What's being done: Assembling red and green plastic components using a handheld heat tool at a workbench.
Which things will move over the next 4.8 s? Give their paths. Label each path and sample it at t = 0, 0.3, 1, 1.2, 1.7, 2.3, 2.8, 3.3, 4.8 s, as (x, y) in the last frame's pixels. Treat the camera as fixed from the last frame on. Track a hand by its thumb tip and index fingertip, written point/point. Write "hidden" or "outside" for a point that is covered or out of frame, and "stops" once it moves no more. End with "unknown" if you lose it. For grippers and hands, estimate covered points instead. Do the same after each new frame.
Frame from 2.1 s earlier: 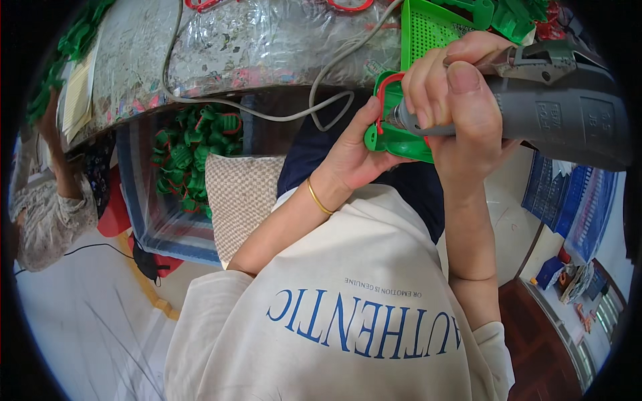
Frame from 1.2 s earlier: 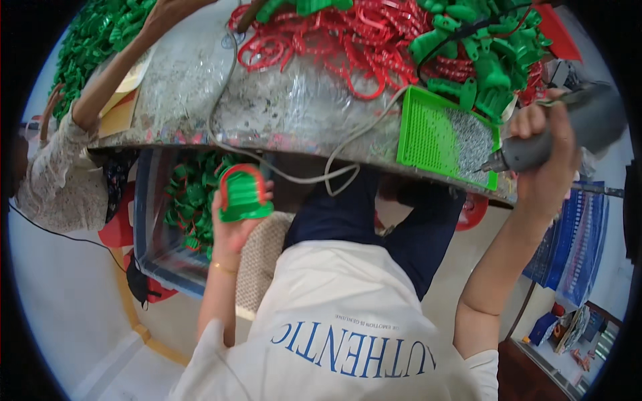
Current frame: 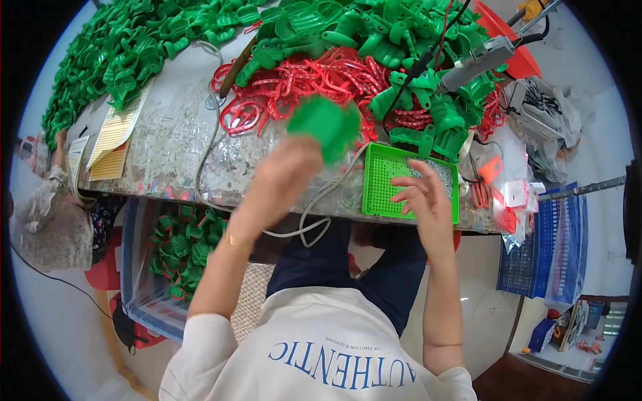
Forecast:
green plastic jaw shell: (324, 127) (333, 210) (287, 203) (286, 203) (314, 214) (338, 219) (354, 225) (364, 227) (360, 238)
red U-shaped teeth piece: hidden hidden hidden hidden (321, 186) (340, 190) (358, 197) (370, 201) (362, 210)
left hand: (311, 168)/(317, 160) (324, 250)/(322, 225) (257, 197)/(291, 186) (254, 196)/(290, 186) (282, 194)/(330, 194) (320, 217)/(343, 202) (353, 246)/(339, 193) (365, 247)/(352, 195) (343, 235)/(362, 204)
right hand: (409, 188)/(410, 165) (357, 208)/(357, 190) (331, 160)/(334, 155) (339, 156)/(343, 149) (357, 206)/(343, 203) (360, 224)/(367, 217) (375, 217)/(374, 216) (382, 216)/(380, 216) (492, 142)/(504, 130)

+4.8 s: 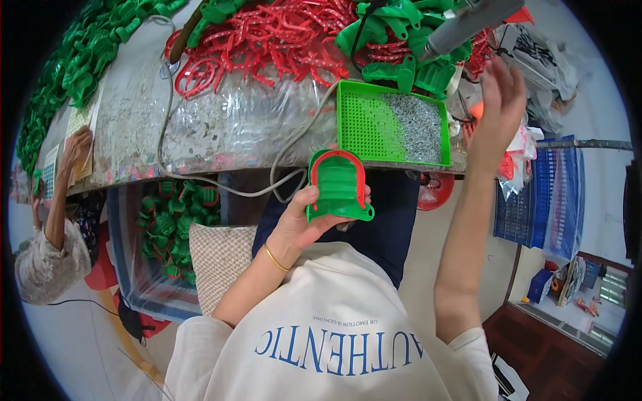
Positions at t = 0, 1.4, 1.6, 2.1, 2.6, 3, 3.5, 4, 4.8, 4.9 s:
gray electric screwdriver: (469, 24) (438, 97) (437, 97) (460, 99) (462, 112) (456, 118) (468, 130) (456, 107) (421, 91) (423, 91)
green plastic jaw shell: (338, 187) (361, 183) (361, 184) (362, 183) (364, 183) (364, 182) (368, 191) (365, 195) stops
red U-shaped teeth piece: (338, 154) (363, 152) (363, 152) (364, 151) (365, 151) (366, 151) (370, 158) (370, 165) (365, 163) (365, 162)
left hand: (316, 185)/(340, 149) (339, 173)/(378, 169) (340, 175)/(374, 164) (338, 172)/(380, 170) (341, 170)/(379, 169) (341, 169)/(379, 170) (347, 177)/(382, 177) (346, 183)/(373, 167) (339, 176)/(377, 179) (339, 178)/(378, 178)
right hand: (489, 74)/(502, 63) (402, 87)/(407, 82) (401, 88)/(407, 84) (421, 84)/(427, 76) (415, 96)/(418, 84) (407, 101)/(409, 93) (426, 118)/(421, 100) (416, 96)/(420, 88) (381, 85)/(387, 80) (384, 84)/(390, 78)

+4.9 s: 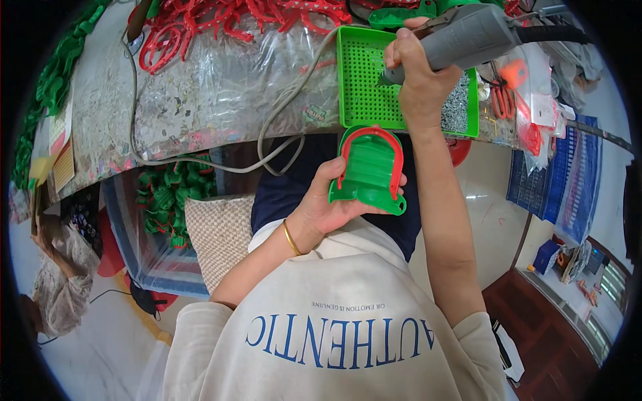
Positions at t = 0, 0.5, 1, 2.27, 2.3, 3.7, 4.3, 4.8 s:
gray electric screwdriver: (451, 45) (534, 174) (518, 195) (490, 83) (487, 82) (465, 163) (452, 174) (486, 181)
green plastic jaw shell: (369, 171) (364, 166) (367, 172) (363, 175) (363, 175) (361, 182) (358, 185) (362, 181)
red U-shaped teeth piece: (373, 131) (366, 127) (369, 130) (367, 138) (367, 138) (350, 144) (347, 147) (358, 141)
left hand: (340, 155)/(389, 149) (335, 149)/(386, 148) (335, 156)/(384, 150) (328, 156)/(382, 158) (328, 156)/(382, 158) (328, 153)/(375, 149) (332, 156)/(371, 149) (337, 165)/(365, 146)
right hand: (399, 32)/(407, 25) (503, 147)/(498, 104) (471, 168)/(468, 130) (443, 64)/(448, 57) (440, 63)/(446, 56) (382, 148)/(384, 110) (368, 153)/(373, 129) (394, 158)/(404, 119)

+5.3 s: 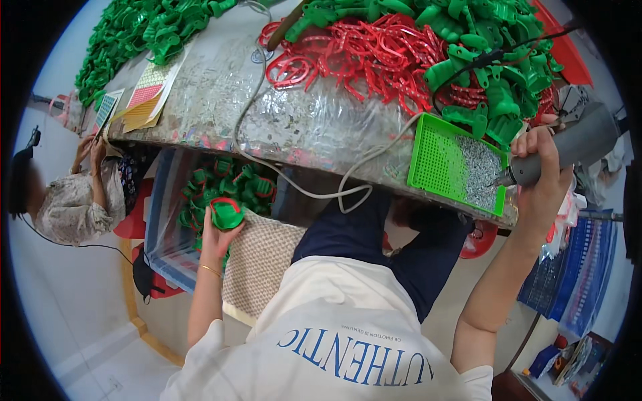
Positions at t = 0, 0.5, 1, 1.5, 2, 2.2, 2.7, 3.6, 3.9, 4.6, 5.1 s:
gray electric screwdriver: (567, 148) (559, 115) (538, 68) stops
green plastic jaw shell: hidden hidden (303, 18) (389, 192) (390, 196) (376, 204) (370, 200) (354, 197) (355, 196) (405, 200) (423, 189)
red U-shaped teeth piece: hidden hidden hidden hidden hidden hidden hidden (411, 100) (420, 91) (416, 175) (428, 166)
left hand: (207, 207)/(224, 201) (301, 58)/(291, 34) (298, 39)/(293, 36) (357, 217)/(361, 210) (339, 218)/(332, 181) (319, 191)/(355, 180) (312, 182)/(354, 171) (320, 181)/(367, 179) (326, 179)/(367, 180) (379, 166)/(423, 182) (407, 174)/(427, 171)
right hand: (542, 134)/(540, 114) (547, 140)/(558, 126) (518, 185)/(525, 168) (413, 183)/(411, 162) (413, 202)/(409, 191) (405, 203)/(401, 192) (394, 198)/(393, 189) (418, 98)/(423, 90) (435, 97)/(438, 90) (421, 167)/(407, 154) (452, 192)/(454, 180)

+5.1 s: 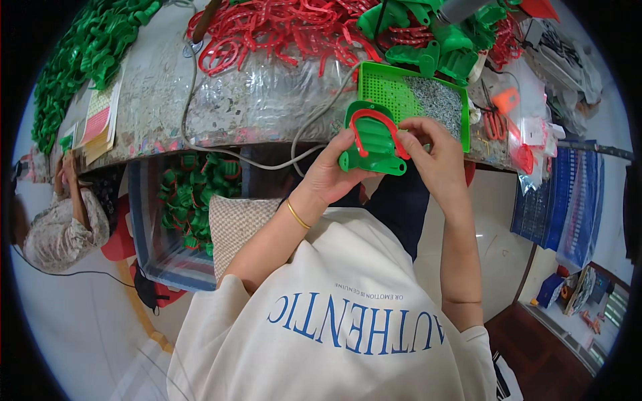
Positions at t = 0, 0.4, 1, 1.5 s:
red U-shaped teeth piece: (374, 115) (389, 116) (390, 121) (385, 123)
left hand: (350, 129)/(376, 120) (369, 146)/(367, 107) (377, 157)/(370, 109) (389, 167)/(373, 113)
right hand: (405, 137)/(406, 125) (401, 137)/(400, 130) (400, 139)/(400, 133) (399, 143)/(400, 138)

